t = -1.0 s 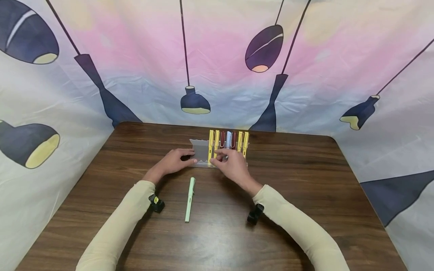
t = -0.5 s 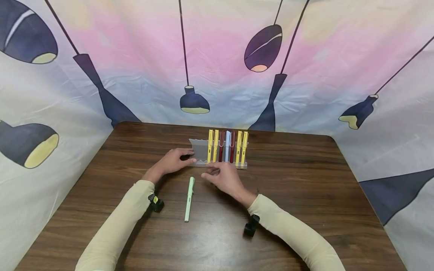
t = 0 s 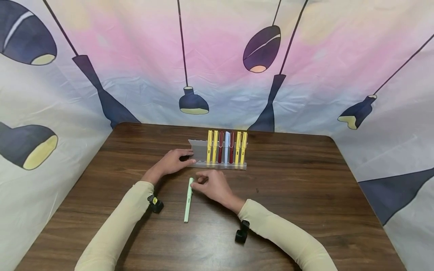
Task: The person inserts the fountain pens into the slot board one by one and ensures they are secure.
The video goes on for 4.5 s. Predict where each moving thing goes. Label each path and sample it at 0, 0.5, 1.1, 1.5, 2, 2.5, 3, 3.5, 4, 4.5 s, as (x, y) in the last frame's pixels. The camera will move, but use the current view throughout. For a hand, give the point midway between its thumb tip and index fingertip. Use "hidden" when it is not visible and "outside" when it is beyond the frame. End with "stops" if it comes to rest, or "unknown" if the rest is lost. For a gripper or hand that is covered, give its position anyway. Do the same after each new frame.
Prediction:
light green fountain pen: (189, 199) (189, 200) (189, 199) (190, 200) (191, 200) (198, 196) (207, 186) (208, 176) (208, 165) (207, 156)
right hand: (187, 180) (182, 181) (181, 182) (181, 183) (183, 183) (190, 179) (199, 168) (201, 158) (200, 148) (201, 139)

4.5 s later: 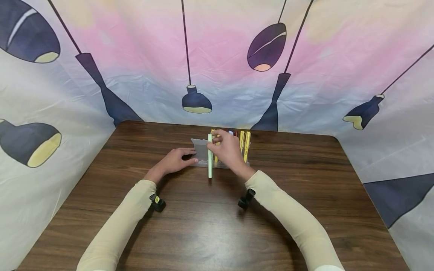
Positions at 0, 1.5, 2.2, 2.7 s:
light green fountain pen: (210, 156) (206, 144) (206, 148) (206, 147)
right hand: (204, 138) (200, 130) (200, 135) (198, 134)

